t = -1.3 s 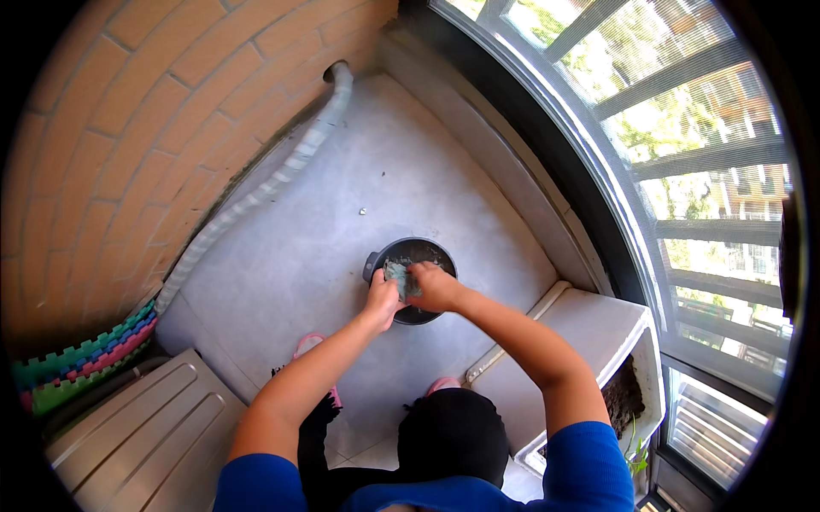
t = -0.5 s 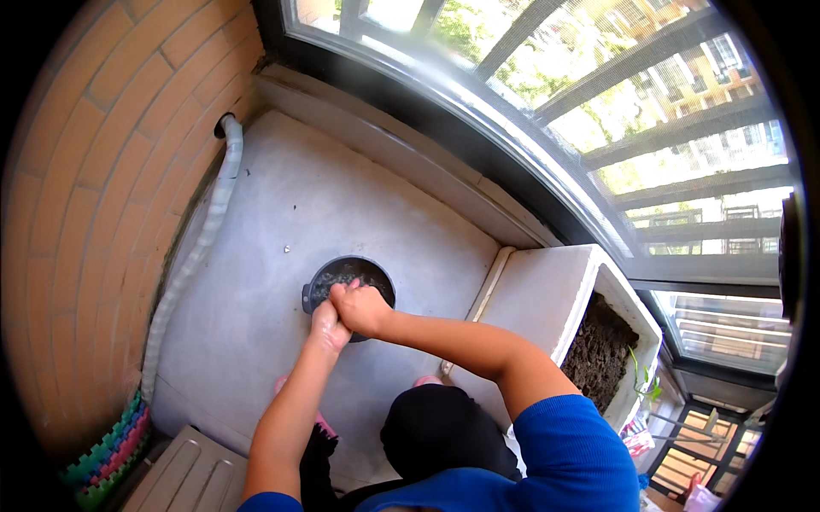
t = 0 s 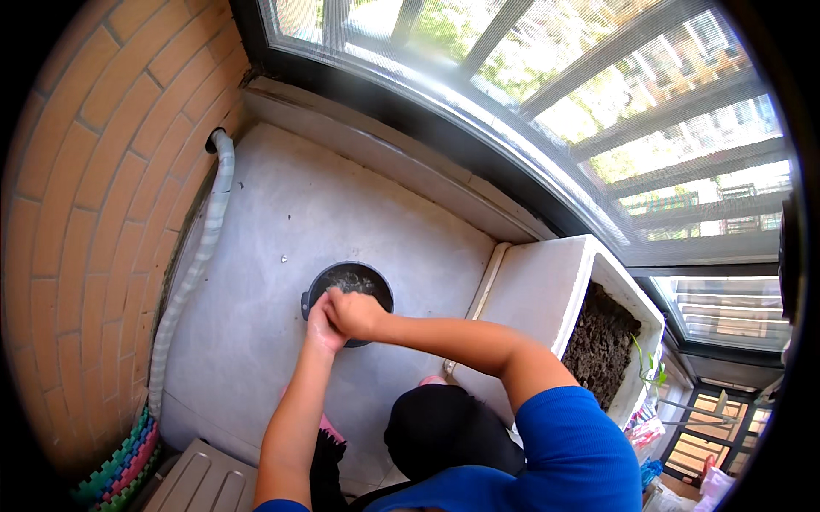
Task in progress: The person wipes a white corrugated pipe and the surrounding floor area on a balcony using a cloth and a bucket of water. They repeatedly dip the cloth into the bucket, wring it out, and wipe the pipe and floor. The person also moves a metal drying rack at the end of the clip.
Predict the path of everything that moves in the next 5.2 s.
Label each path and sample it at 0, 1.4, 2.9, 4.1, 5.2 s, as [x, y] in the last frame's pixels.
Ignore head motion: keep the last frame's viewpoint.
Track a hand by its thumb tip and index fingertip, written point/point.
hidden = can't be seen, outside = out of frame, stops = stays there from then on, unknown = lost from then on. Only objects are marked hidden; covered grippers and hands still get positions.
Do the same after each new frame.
gray-green cleaning cloth: hidden [337, 298] [352, 333] hidden [283, 341]
left hand: [318, 296]/[339, 294] [340, 306]/[335, 282] [367, 339]/[356, 332] [376, 325]/[372, 341] [268, 353]/[279, 334]
right hand: [319, 310]/[330, 301] [351, 299]/[342, 292] [356, 363]/[373, 355] [369, 362]/[385, 353] [282, 313]/[285, 323]

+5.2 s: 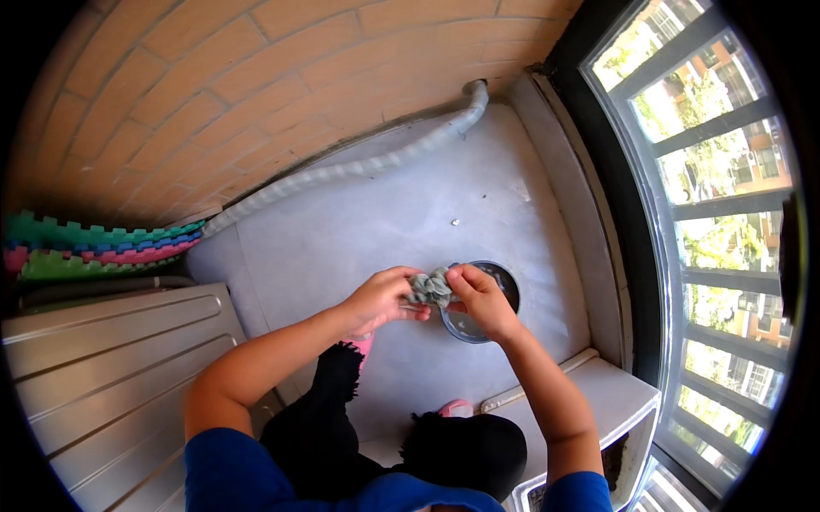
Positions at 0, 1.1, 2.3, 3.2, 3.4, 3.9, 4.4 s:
gray-green cleaning cloth: [430, 288] [379, 284] [270, 241] [280, 235] [276, 235] [269, 230] [252, 209]
left hand: [409, 286]/[427, 279] [372, 278]/[381, 265] [285, 240]/[265, 228] [279, 222]/[255, 221] [276, 220]/[249, 218] [270, 230]/[252, 222] [266, 218]/[243, 214]
right hand: [456, 269]/[445, 277] [374, 331]/[370, 312] [431, 357]/[430, 351] [439, 364]/[439, 359] [440, 360]/[440, 355] [447, 360]/[448, 354] [449, 359]/[449, 353]

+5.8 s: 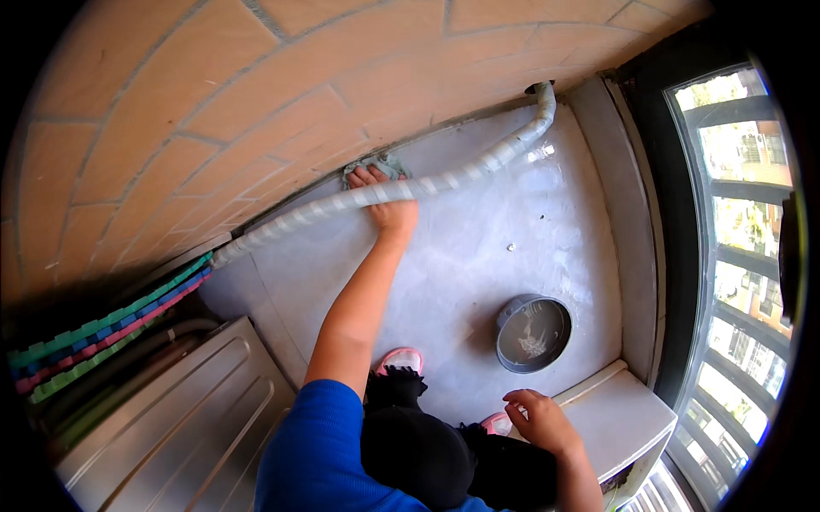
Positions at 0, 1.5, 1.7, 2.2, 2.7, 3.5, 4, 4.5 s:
gray-green cleaning cloth: [381, 169] [455, 152] [401, 185] [496, 223] [366, 272] [293, 239] [400, 254] [504, 267]
left hand: [401, 177]/[369, 166] [467, 175]/[444, 147] [411, 199]/[386, 176] [496, 236]/[496, 207] [354, 272]/[351, 254] [308, 248]/[303, 239] [393, 269]/[393, 256] [481, 277]/[485, 267]
right hand: [511, 408]/[509, 400] [522, 404]/[521, 397] [522, 410]/[519, 402] [523, 410]/[521, 402] [518, 423]/[514, 414] [518, 419]/[515, 411] [522, 428]/[519, 417] [515, 431]/[513, 421]

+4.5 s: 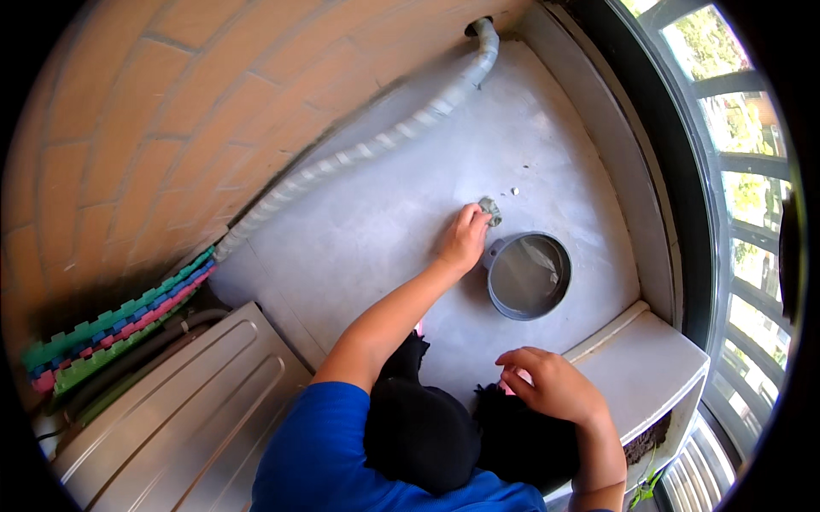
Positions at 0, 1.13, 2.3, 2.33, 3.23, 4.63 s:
gray-green cleaning cloth: [488, 211] [348, 261] [439, 180] [445, 182] [382, 134] [423, 95]
white corrugated pipe: [365, 150] [365, 150] [365, 150] [365, 150] [373, 151] [399, 135]
left hand: [467, 225]/[468, 214] [352, 262]/[342, 258] [434, 192]/[433, 180] [433, 195]/[433, 182] [351, 151]/[360, 153] [452, 226]/[422, 149]
right hand: [508, 379]/[504, 367] [463, 441]/[464, 428] [494, 214]/[486, 205] [490, 204]/[481, 193] [397, 158]/[385, 141] [445, 121]/[429, 99]

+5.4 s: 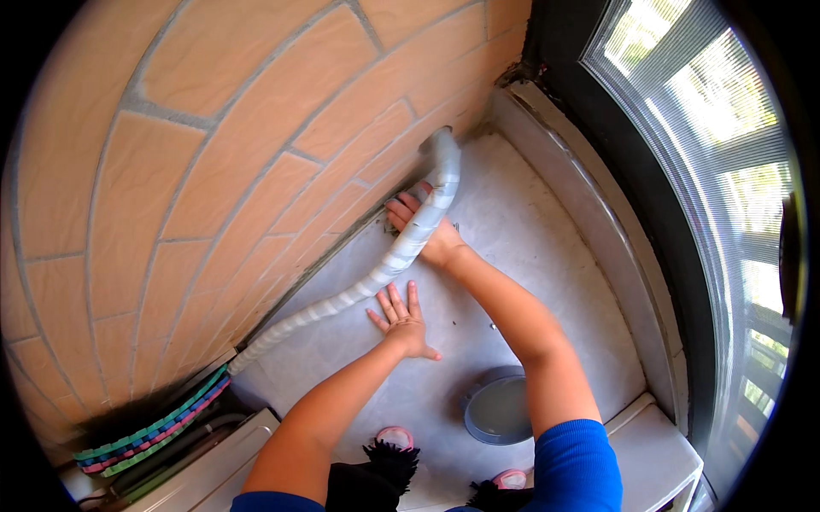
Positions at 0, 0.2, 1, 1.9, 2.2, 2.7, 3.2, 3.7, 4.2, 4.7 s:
gray-green cleaning cloth: [396, 220] [400, 210] [400, 206] [459, 203] [407, 211] [465, 190] hidden hidden hidden hidden
right hand: [405, 230]/[397, 215] [404, 231]/[397, 217] [415, 230]/[404, 214] [459, 193]/[454, 181] [418, 223]/[403, 206] [462, 184]/[460, 166] [471, 170]/[467, 159] [470, 171]/[466, 158] [480, 166]/[480, 157] [481, 155]/[484, 140]

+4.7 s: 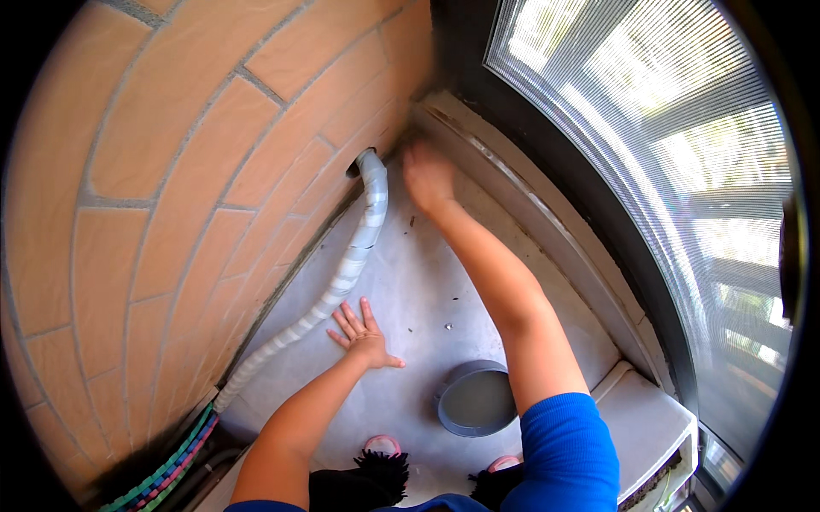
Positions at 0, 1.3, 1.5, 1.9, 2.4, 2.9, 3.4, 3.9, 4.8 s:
gray-green cleaning cloth: hidden [413, 136] [417, 138] [479, 193] [515, 304] [486, 374] [477, 392] [471, 382] [486, 382]
right hand: [413, 165]/[414, 150] [409, 165]/[410, 153] [414, 164]/[418, 151] [476, 218]/[480, 198] [523, 308]/[523, 295] [477, 391]/[477, 382] [480, 395]/[488, 385] [486, 377]/[492, 368] [489, 366]/[502, 357]

